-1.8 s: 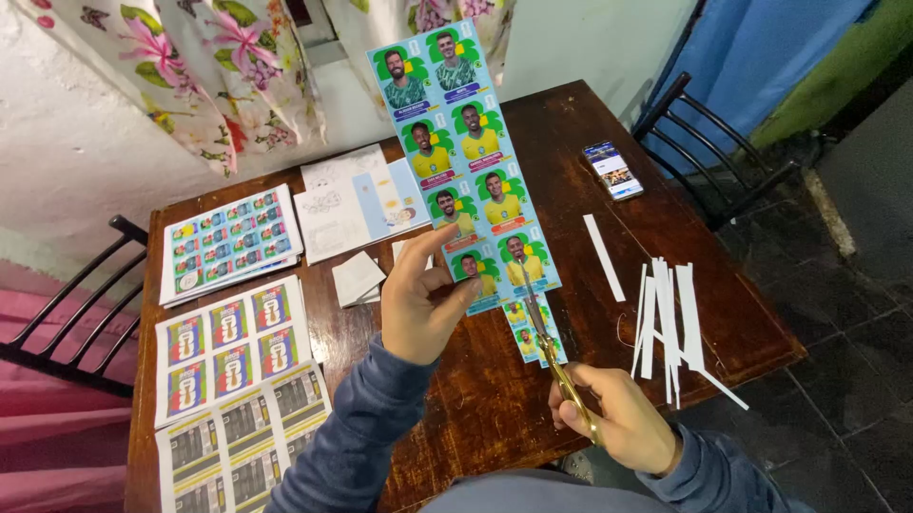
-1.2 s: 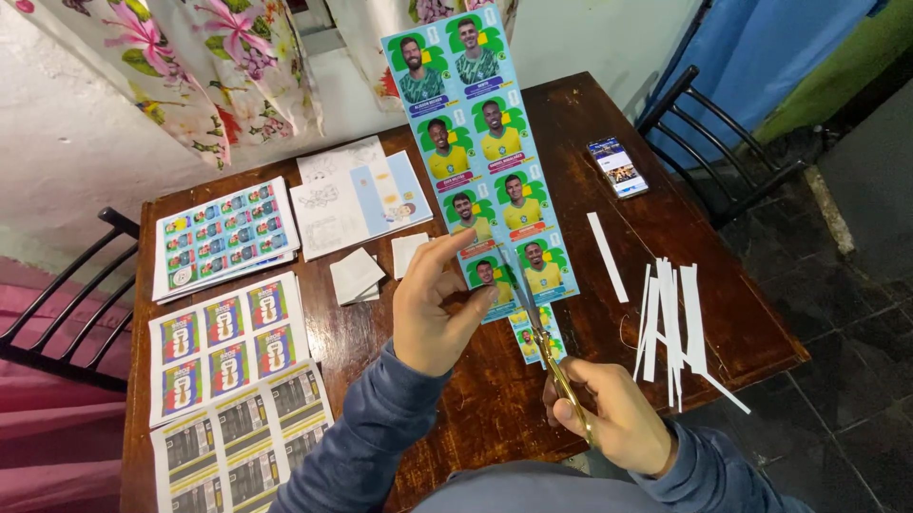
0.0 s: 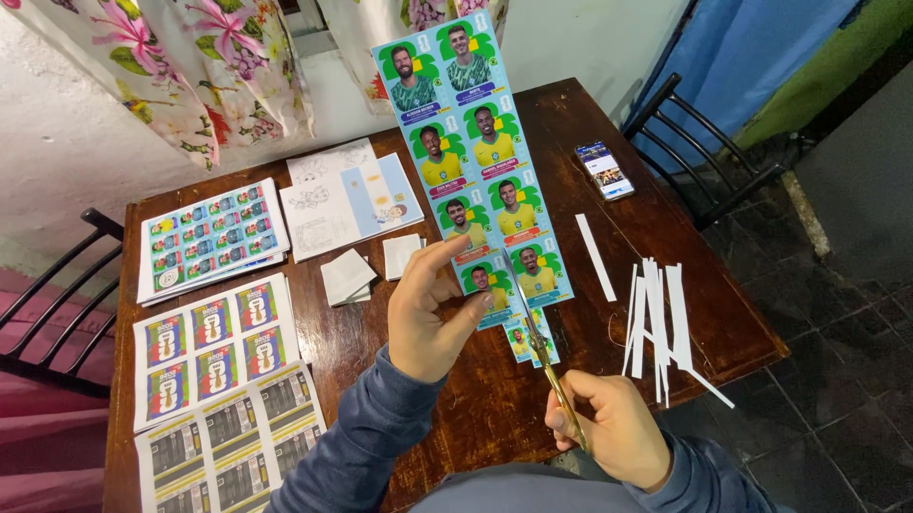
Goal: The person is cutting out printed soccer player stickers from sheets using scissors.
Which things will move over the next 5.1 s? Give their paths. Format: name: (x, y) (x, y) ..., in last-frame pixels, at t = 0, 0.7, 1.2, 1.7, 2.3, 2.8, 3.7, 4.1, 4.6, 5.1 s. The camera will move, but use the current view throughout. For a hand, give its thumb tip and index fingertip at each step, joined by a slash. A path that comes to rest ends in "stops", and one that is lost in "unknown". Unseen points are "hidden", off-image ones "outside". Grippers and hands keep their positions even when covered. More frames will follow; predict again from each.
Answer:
gold-handled scissors: (541, 351) (538, 356) (537, 358) (530, 359) (540, 366) (541, 370) (533, 370) (550, 371) stops
yellow-jersey sticker strip: (472, 171) (477, 206) (488, 217) (487, 230) (496, 245) (498, 243) (485, 268) (505, 307) stops
left hand: (488, 298)/(466, 237) (490, 320)/(467, 261) (491, 338)/(467, 266) (480, 346)/(460, 268) (503, 358)/(476, 287) (506, 358)/(478, 287) (471, 318)/(455, 260) (501, 348)/(489, 290) stops
right hand: (543, 414)/(555, 422) (544, 416)/(555, 422) (563, 414)/(549, 424) (572, 410)/(551, 426) (535, 414)/(543, 408) (529, 416)/(542, 417) (545, 423)/(547, 428) (546, 409)/(529, 389) (539, 417)/(551, 415) (538, 419)/(557, 422)

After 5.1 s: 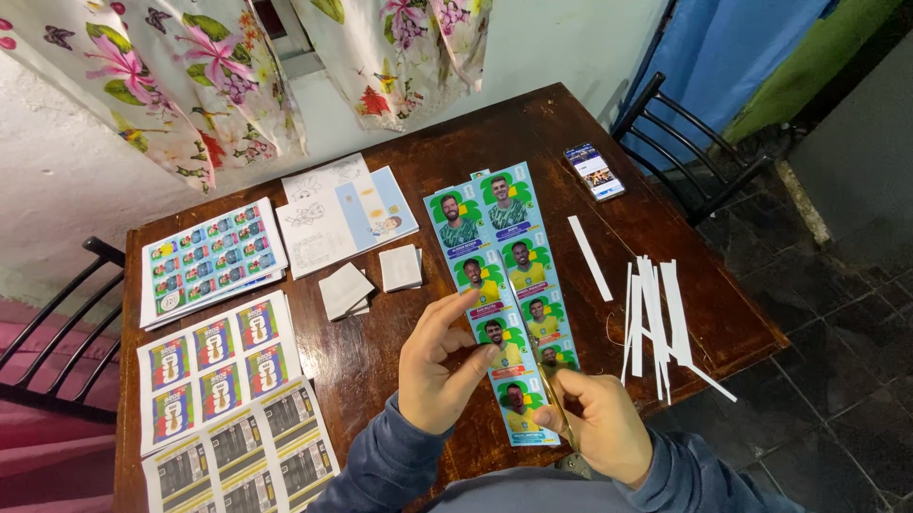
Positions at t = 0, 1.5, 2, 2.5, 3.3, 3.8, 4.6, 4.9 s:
gold-handled scissors: (544, 373) (546, 367) (549, 366) (542, 338) (565, 397) (595, 396) (585, 375) (589, 370)
yellow-jersey sticker strip: (491, 311) (509, 348) (509, 345) (519, 344) (470, 376) (500, 324) (502, 318) (525, 330)
yellow-jersey sticker strip: hidden (543, 284) (540, 280) (534, 297) (534, 297) (534, 297) (531, 309) (555, 332)
left hand: (492, 349)/(475, 294) (496, 335)/(487, 285) (498, 332)/(488, 282) (504, 324)/(497, 281) (455, 354)/(430, 322) (491, 306)/(465, 277) (561, 391)/(540, 338) (571, 413)/(562, 363)
right hand: (534, 416)/(554, 419) (530, 390)/(542, 396) (528, 385)/(539, 392) (527, 355)/(535, 361) (563, 422)/(572, 431) (596, 437)/(605, 447) (586, 410)/(596, 422) (591, 406)/(601, 420)

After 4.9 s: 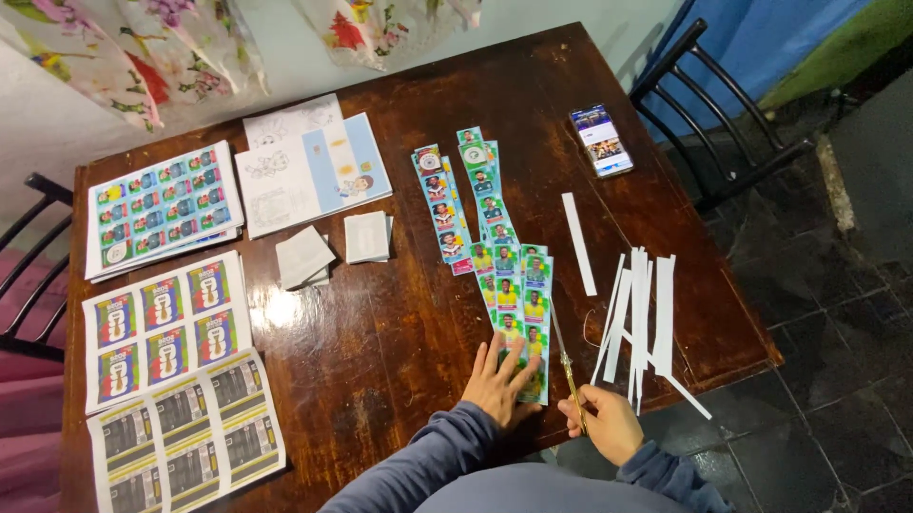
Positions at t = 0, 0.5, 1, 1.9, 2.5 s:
gold-handled scissors: (566, 365) (550, 368) (514, 356) (518, 335) (613, 356)
yellow-jersey sticker strip: (506, 311) (522, 298) (522, 298) (521, 279) (510, 263)
yellow-jersey sticker strip: (535, 322) (551, 310) (551, 310) (549, 293) (538, 287)
white-jersey sticker strips: (441, 208) (441, 208) (430, 181) (439, 280) (435, 280)
green-jersey sticker strips: (484, 188) (492, 171) (477, 162) (476, 249) (492, 245)
yellow-jersey sticker strip pair: (485, 278) (503, 279) (503, 279) (498, 249) (490, 238)
left hand: (541, 407)/(539, 355) (516, 245)/(507, 218) (499, 227)/(496, 202) (496, 332)/(493, 297) (527, 317)/(528, 286)
right hand: (562, 404)/(570, 418) (547, 394)/(561, 389) (515, 396)/(526, 354) (510, 367)/(528, 333) (599, 354)/(601, 331)

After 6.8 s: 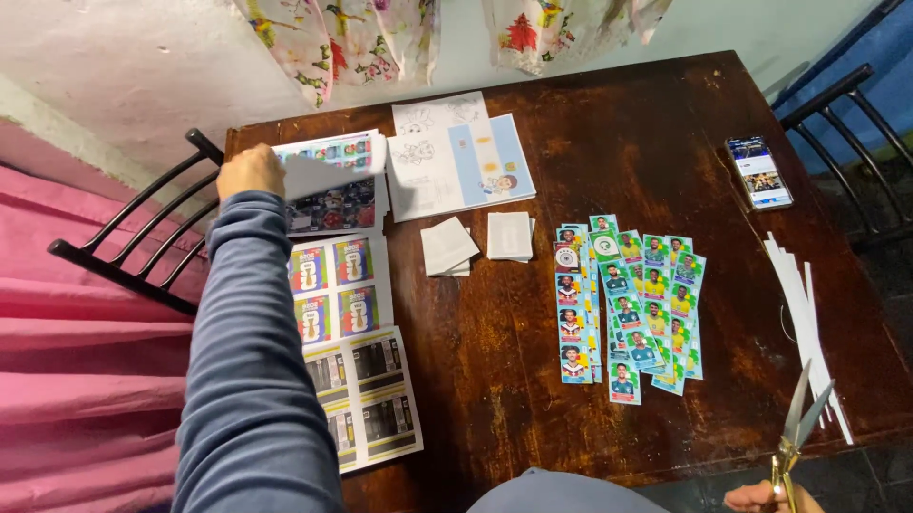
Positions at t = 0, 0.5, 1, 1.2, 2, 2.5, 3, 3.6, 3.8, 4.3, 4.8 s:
gold-handled scissors: hidden (795, 465) (725, 384) (718, 395) (709, 395) (691, 317) (778, 340) outside outside (869, 435) outside
blue-jersey sticker sheet: (325, 161) (335, 155) (334, 204) (352, 278) (415, 354) (560, 370) (616, 367) (729, 355) (736, 355) (669, 288) (747, 288)
red-jersey sticker sheet: hidden hidden hidden hidden (446, 395) (410, 384) stops
left hand: (284, 165)/(277, 164) (278, 128)/(276, 127) (262, 175)/(261, 172) (363, 330)/(365, 331) (447, 388)/(447, 385) (605, 451)/(611, 439) (508, 372)/(478, 328) (615, 408)/(617, 369) (633, 412)/(634, 372) (597, 382)/(593, 335) (648, 386)/(653, 339)

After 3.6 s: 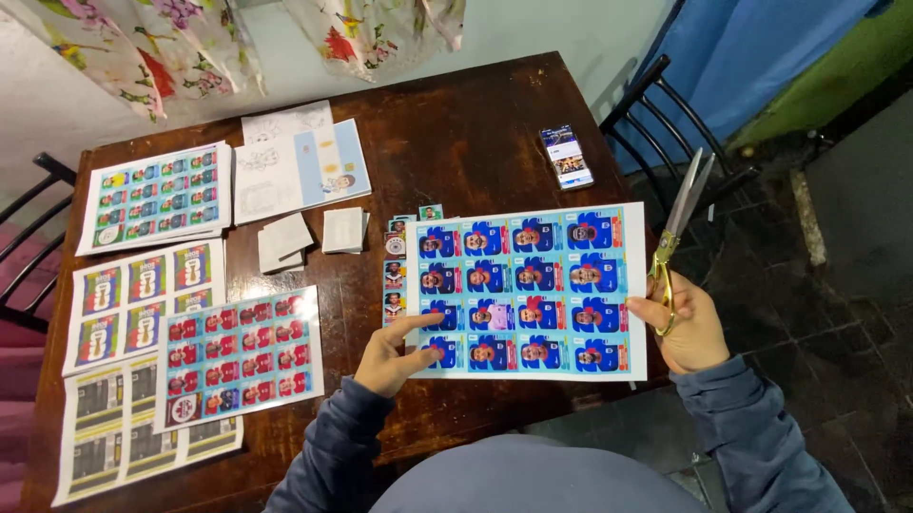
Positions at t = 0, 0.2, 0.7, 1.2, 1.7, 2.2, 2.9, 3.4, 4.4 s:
gold-handled scissors: (665, 248) (671, 244) (655, 354) (659, 360) (657, 360) (653, 357) (644, 355) (635, 356) (628, 370)
blue-jersey sticker sheet: (526, 295) (533, 295) (462, 239) (502, 227) (503, 227) (491, 232) (483, 233) (477, 242) (472, 268)
left hand: (436, 354)/(440, 320) (450, 355)/(452, 320) (406, 328)/(394, 285) (428, 321)/(419, 276) (426, 321)/(418, 276) (418, 327)/(410, 283) (414, 333)/(405, 287) (409, 339)/(400, 293) (407, 355)/(398, 310)
right hand: (629, 304)/(628, 285) (639, 301)/(641, 287) (656, 405)/(649, 396) (669, 415)/(645, 404) (664, 417)/(646, 409) (661, 420)/(645, 409) (652, 424)/(644, 420) (637, 424)/(637, 423) (658, 414)/(630, 425)

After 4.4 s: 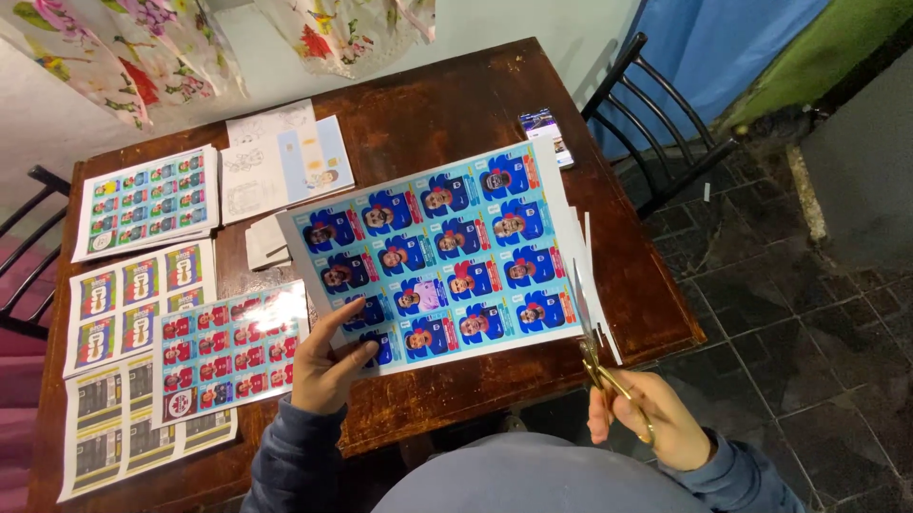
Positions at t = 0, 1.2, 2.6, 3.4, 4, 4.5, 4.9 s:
gold-handled scissors: (591, 353) (587, 351) (591, 351) (597, 348) (600, 345) (596, 337) (602, 281)
blue-jersey sticker sheet: (435, 259) (457, 297) (464, 303) (478, 320) (482, 317) (490, 320) (470, 303)
left hand: (373, 348)/(361, 305) (389, 369)/(383, 325) (393, 369)/(389, 327) (403, 377)/(404, 336) (408, 375)/(409, 334) (419, 371)/(420, 333) (407, 354)/(407, 315)
right hand: (617, 396)/(596, 409) (585, 382)/(572, 384) (587, 374)/(578, 384) (586, 364)/(579, 366) (585, 364)/(583, 368) (585, 351)/(580, 355) (591, 322)/(597, 333)

